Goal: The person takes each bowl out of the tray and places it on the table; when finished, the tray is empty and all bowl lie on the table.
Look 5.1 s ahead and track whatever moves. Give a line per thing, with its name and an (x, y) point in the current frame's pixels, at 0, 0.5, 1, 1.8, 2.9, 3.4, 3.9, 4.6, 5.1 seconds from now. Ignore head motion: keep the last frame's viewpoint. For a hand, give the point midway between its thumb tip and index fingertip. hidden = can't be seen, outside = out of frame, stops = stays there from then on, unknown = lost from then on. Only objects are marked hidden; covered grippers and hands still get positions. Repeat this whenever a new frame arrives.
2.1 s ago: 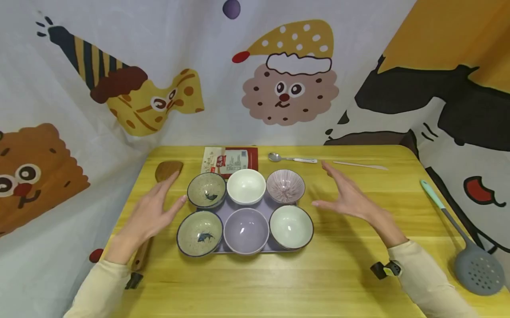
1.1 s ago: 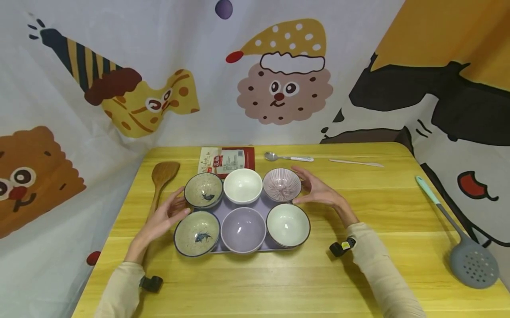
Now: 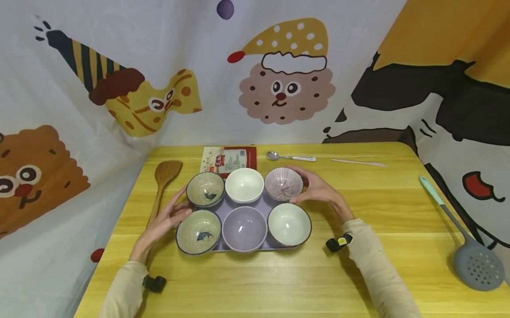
pink striped bowl: (284, 185) (289, 180) (314, 170) (373, 169) (409, 178) (406, 178) stops
left hand: (188, 199) (188, 199) (188, 199) (188, 199) (195, 200) (197, 197) stops
right hand: (291, 184) (296, 179) (323, 171) (381, 173) (416, 181) (413, 180) (427, 176) (349, 189) (310, 204)

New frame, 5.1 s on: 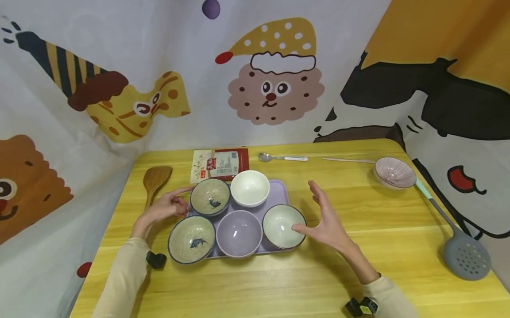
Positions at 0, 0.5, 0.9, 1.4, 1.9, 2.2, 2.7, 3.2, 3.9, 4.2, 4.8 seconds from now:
white bowl with brown rim: (284, 227) (284, 227) (283, 227) (283, 226) (289, 225) (296, 219) (328, 205) (366, 204) (409, 209) (418, 211) (417, 212)
right hand: (304, 205) (289, 223) (285, 229) (289, 229) (294, 228) (301, 222) (334, 211) (371, 211) (416, 211) (423, 211) (426, 213)

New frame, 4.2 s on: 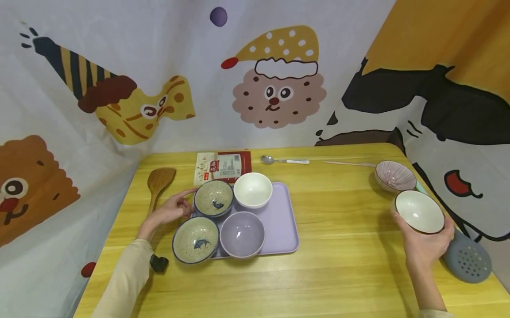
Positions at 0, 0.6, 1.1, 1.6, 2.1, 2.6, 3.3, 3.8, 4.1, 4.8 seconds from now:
plain white bowl: (253, 191) (253, 191) (253, 191) (253, 191) (253, 191) (253, 191) (253, 191) (252, 190) (253, 189) (281, 174)
right hand: (424, 214) (427, 216) (426, 214) (404, 185) (354, 169) (306, 169) (265, 186) (257, 190) (258, 189) (285, 175)

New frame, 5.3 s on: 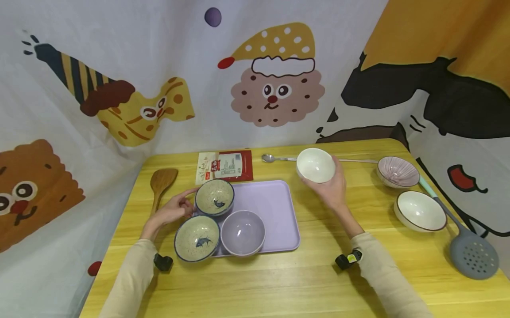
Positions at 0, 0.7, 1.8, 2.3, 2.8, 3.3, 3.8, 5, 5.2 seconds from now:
plain white bowl: (316, 166) (350, 168) (357, 172) stops
purple bowl: (242, 233) (242, 233) (242, 233) (242, 233) (242, 233) (242, 233) (242, 233) (249, 226) (260, 220)
right hand: (320, 168) (353, 169) (363, 170) (355, 164) (312, 167) (265, 187) (238, 213) (252, 227) (261, 220)

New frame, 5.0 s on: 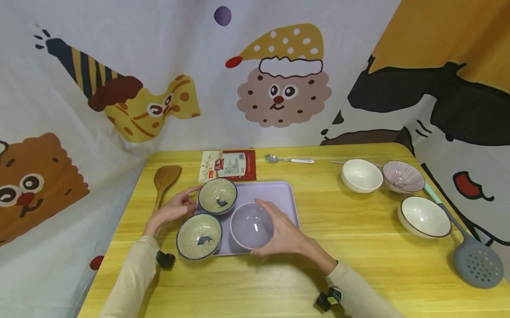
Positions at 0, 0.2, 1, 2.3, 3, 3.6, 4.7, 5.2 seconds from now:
purple bowl: (252, 226) (262, 220) (319, 204) (376, 214) stops
right hand: (255, 227) (264, 220) (323, 205) (381, 215) (387, 207) (313, 181) (228, 192) (220, 195)

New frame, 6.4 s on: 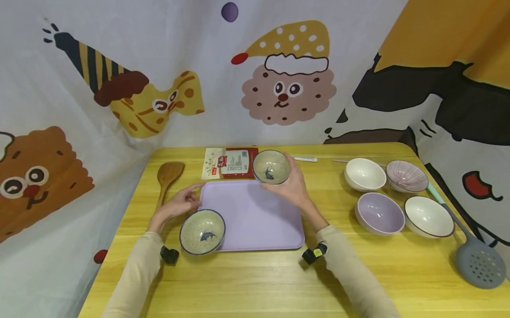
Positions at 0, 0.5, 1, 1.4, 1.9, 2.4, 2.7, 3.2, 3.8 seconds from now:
beige bowl with blue fish pattern: (272, 168) (298, 167) (317, 171) (321, 173) stops
right hand: (274, 168) (303, 168) (320, 172) (326, 173) (324, 169) (295, 165) (266, 179) (225, 211) (207, 232)

